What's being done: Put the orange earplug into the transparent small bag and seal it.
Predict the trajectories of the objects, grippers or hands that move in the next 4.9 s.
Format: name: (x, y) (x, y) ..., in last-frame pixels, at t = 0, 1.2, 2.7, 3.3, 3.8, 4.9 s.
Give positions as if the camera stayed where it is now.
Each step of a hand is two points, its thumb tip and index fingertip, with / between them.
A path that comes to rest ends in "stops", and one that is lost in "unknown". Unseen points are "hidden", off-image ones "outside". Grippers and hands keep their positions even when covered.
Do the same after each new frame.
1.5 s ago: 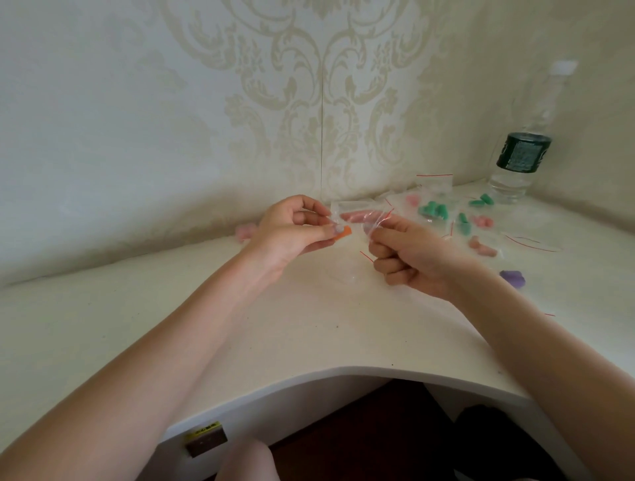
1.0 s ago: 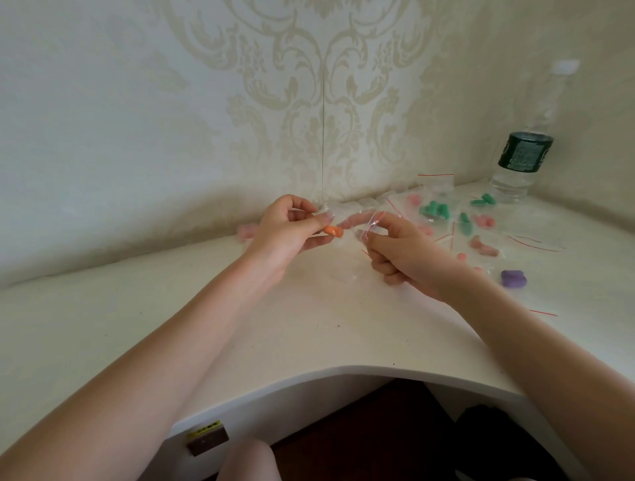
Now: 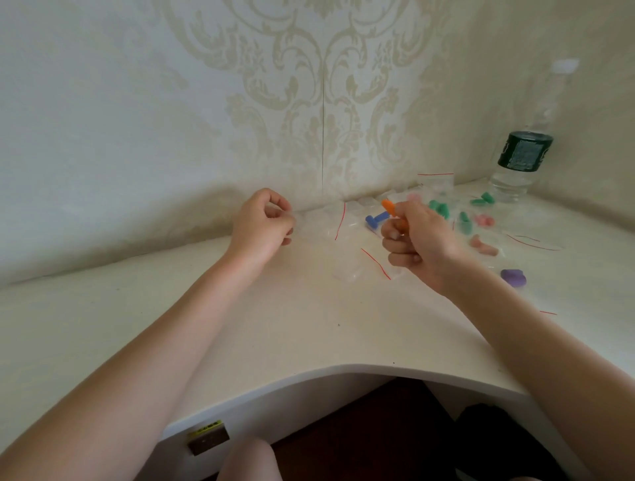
clear zip bag with red strip: (320, 222) hidden (331, 214) stops
pair of orange earplugs: (390, 208) hidden hidden (365, 227) (353, 234) (340, 247)
small clear plastic case: (345, 267) (339, 240) (344, 245) (349, 241) (348, 240) (342, 243)
left hand: (285, 221)/(289, 211) (355, 256)/(351, 225) (354, 256)/(352, 232) (366, 261)/(354, 235) (365, 255)/(353, 233) (345, 231)/(349, 232)
right hand: (394, 218)/(397, 219) (356, 222)/(359, 231) (398, 202)/(370, 224) (352, 232)/(363, 225) (346, 240)/(356, 233) (365, 217)/(355, 208)

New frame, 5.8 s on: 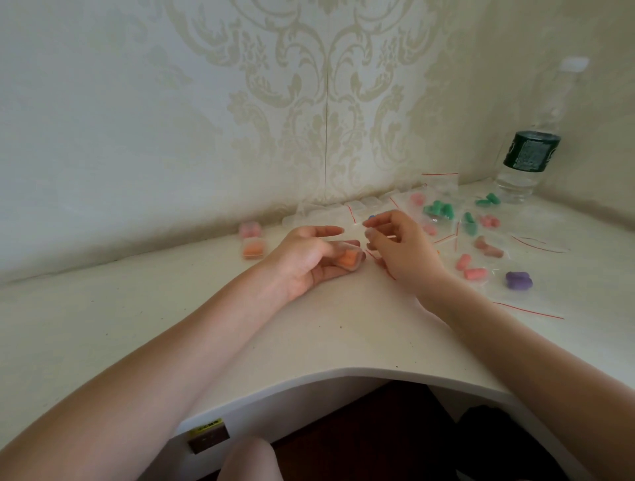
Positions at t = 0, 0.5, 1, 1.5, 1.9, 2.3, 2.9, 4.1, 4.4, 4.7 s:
clear zip bag with red strip: (332, 214) (326, 208) (527, 207) (539, 221) (548, 232) stops
pair of orange earplugs: (347, 259) (337, 258) hidden hidden hidden hidden (280, 240) stops
small clear plastic case: (348, 257) (336, 254) hidden hidden hidden hidden (283, 241) stops
clear zip bag with red strip: (386, 269) (386, 269) (386, 269) (386, 269) (386, 250) (375, 241) (350, 229) (342, 214) (347, 216) (350, 221)
orange earplug: hidden (423, 247) (423, 247) (423, 247) (392, 240) hidden hidden hidden hidden hidden
orange earplug: hidden (430, 255) (430, 255) (430, 255) (396, 246) hidden hidden hidden hidden hidden
left hand: (346, 258)/(344, 233) (335, 236)/(350, 236) (387, 243)/(389, 245) (391, 259)/(389, 248) (346, 256)/(357, 257) (300, 245)/(326, 232) (341, 221)/(344, 242) (347, 216)/(341, 223) (356, 225)/(347, 228) (352, 226)/(337, 225)
right hand: (368, 227)/(364, 222) (350, 215)/(341, 213) (519, 223)/(528, 206) (502, 222)/(490, 227) (466, 254)/(433, 228) (361, 257)/(371, 264) (361, 226)/(361, 231) (348, 226)/(349, 228) (362, 218)/(364, 225) (357, 218)/(351, 213)

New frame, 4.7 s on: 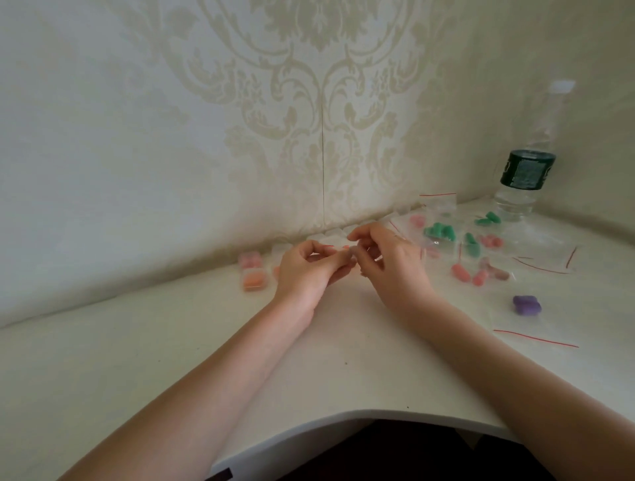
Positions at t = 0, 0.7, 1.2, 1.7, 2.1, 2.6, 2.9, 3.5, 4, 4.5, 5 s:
clear zip bag with red strip: (350, 254) (352, 256) (358, 262) (357, 237) (359, 238) (355, 242) (357, 248) (347, 242) (355, 240) (347, 239) (355, 223)
orange earplug: hidden hidden hidden (347, 233) (347, 235) (344, 241) (352, 255) hidden hidden hidden (405, 232)
orange earplug: hidden hidden hidden (347, 246) (340, 238) (337, 239) (333, 239) (326, 239) (336, 248) (324, 237) (331, 236)
left hand: (352, 254)/(337, 253) (345, 250)/(346, 276) (347, 248)/(347, 279) (326, 226)/(321, 229) (333, 237)/(335, 237) (328, 233)/(327, 235) (342, 242)/(336, 236) (308, 232)/(301, 226) (333, 240)/(313, 234) (321, 231)/(317, 232) (324, 234)/(321, 232)
right hand: (357, 245)/(350, 240) (357, 248)/(358, 257) (372, 241)/(374, 235) (386, 255)/(362, 236) (368, 245)/(356, 236) (362, 252)/(348, 226) (360, 258)/(340, 246) (358, 243)/(354, 242) (377, 234)/(372, 238) (359, 249)/(362, 251) (380, 223)/(383, 224)

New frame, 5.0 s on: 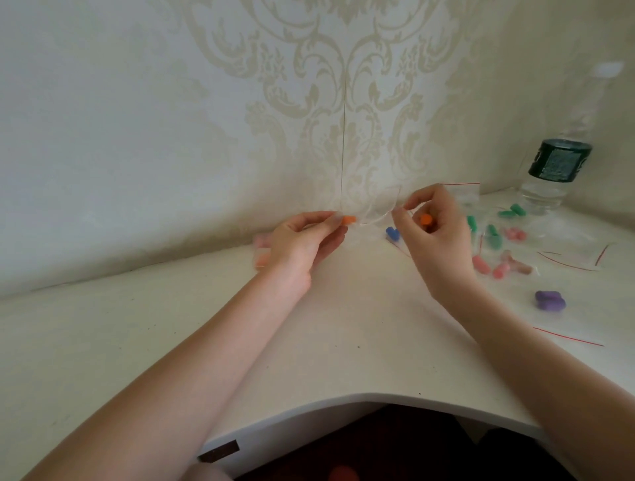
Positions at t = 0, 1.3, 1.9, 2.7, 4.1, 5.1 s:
clear zip bag with red strip: (374, 207) (380, 225) (385, 231) (313, 225) (261, 238) (261, 238)
orange earplug: (426, 219) (405, 237) (402, 239) (387, 236) hidden hidden
orange earplug: (348, 220) (364, 227) (374, 234) (386, 241) hidden hidden
left hand: (341, 218)/(338, 216) (357, 221)/(351, 224) (361, 236)/(351, 230) (273, 218)/(290, 214) (357, 243)/(351, 208) (359, 227)/(345, 205)
right hand: (400, 208)/(404, 210) (365, 223)/(368, 232) (369, 227)/(370, 227) (387, 225)/(384, 211) (361, 213)/(364, 233) (360, 218)/(351, 218)

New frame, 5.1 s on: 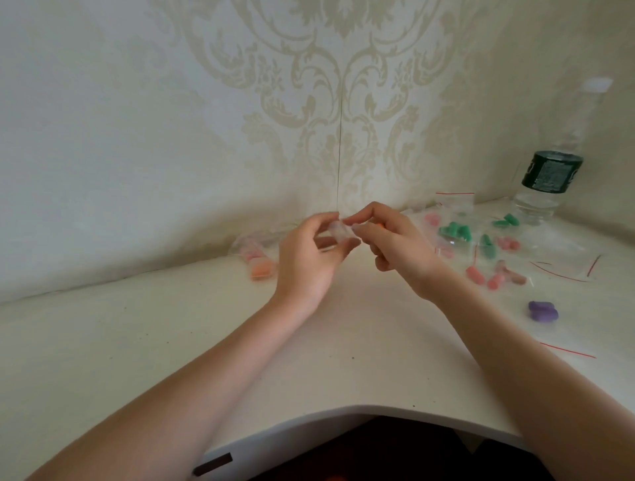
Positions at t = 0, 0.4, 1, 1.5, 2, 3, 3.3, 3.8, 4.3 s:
orange earplug: hidden hidden hidden hidden (365, 236) (365, 244) (367, 236) (371, 224) (375, 211)
small clear plastic case: (342, 232) (342, 230) (343, 235) (341, 237) (340, 230) (341, 232) (340, 235) (361, 231) (351, 237)
left hand: (354, 236)/(341, 214) (355, 241)/(340, 219) (346, 225)/(331, 237) (344, 225)/(335, 236) (331, 209)/(352, 229) (338, 216)/(354, 236) (339, 219)/(348, 241) (363, 235)/(376, 255) (348, 239)/(359, 240)
right hand: (355, 228)/(346, 228) (351, 216)/(341, 239) (341, 231)/(335, 236) (342, 231)/(340, 240) (343, 226)/(336, 222) (354, 233)/(349, 234) (348, 230)/(348, 235) (380, 212)/(364, 223) (367, 215)/(356, 194)

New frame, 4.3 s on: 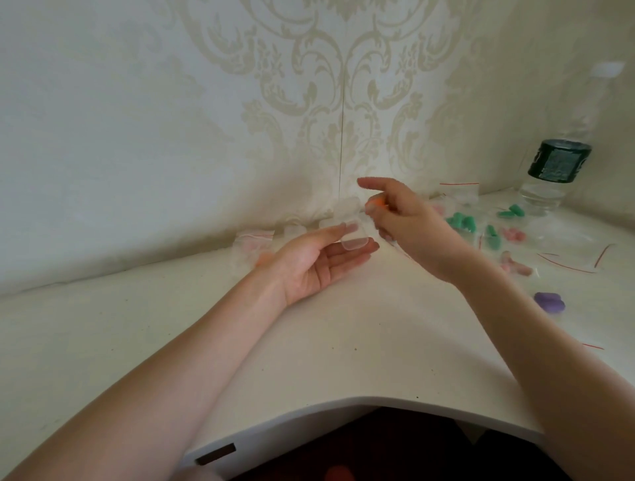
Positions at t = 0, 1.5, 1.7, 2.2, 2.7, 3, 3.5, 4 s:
clear zip bag with red strip: (253, 248) (253, 248) (253, 248) (253, 248) (253, 248) (253, 248) (253, 248) (280, 256)
orange earplug: (378, 201) hidden (344, 244) (351, 235) (336, 245) (345, 236) (360, 222) (316, 229)
orange earplug: (374, 206) hidden (344, 246) (352, 241) (336, 248) (345, 240) (361, 227) (316, 234)
small clear plastic case: (353, 228) (343, 224) (346, 233) (349, 234) (337, 241) (346, 242) (360, 223) (316, 231)
left hand: (351, 230)/(362, 231) (353, 236)/(362, 239) (347, 244)/(362, 242) (338, 239)/(362, 236) (331, 235)/(352, 239) (344, 249)/(344, 227) (250, 187)/(240, 208) (269, 234)/(251, 238)
right hand: (370, 205)/(359, 184) (354, 234)/(351, 228) (351, 239)/(348, 236) (364, 200)/(356, 195) (357, 209)/(352, 235) (340, 235)/(344, 230) (361, 212)/(372, 214) (320, 209)/(325, 208)

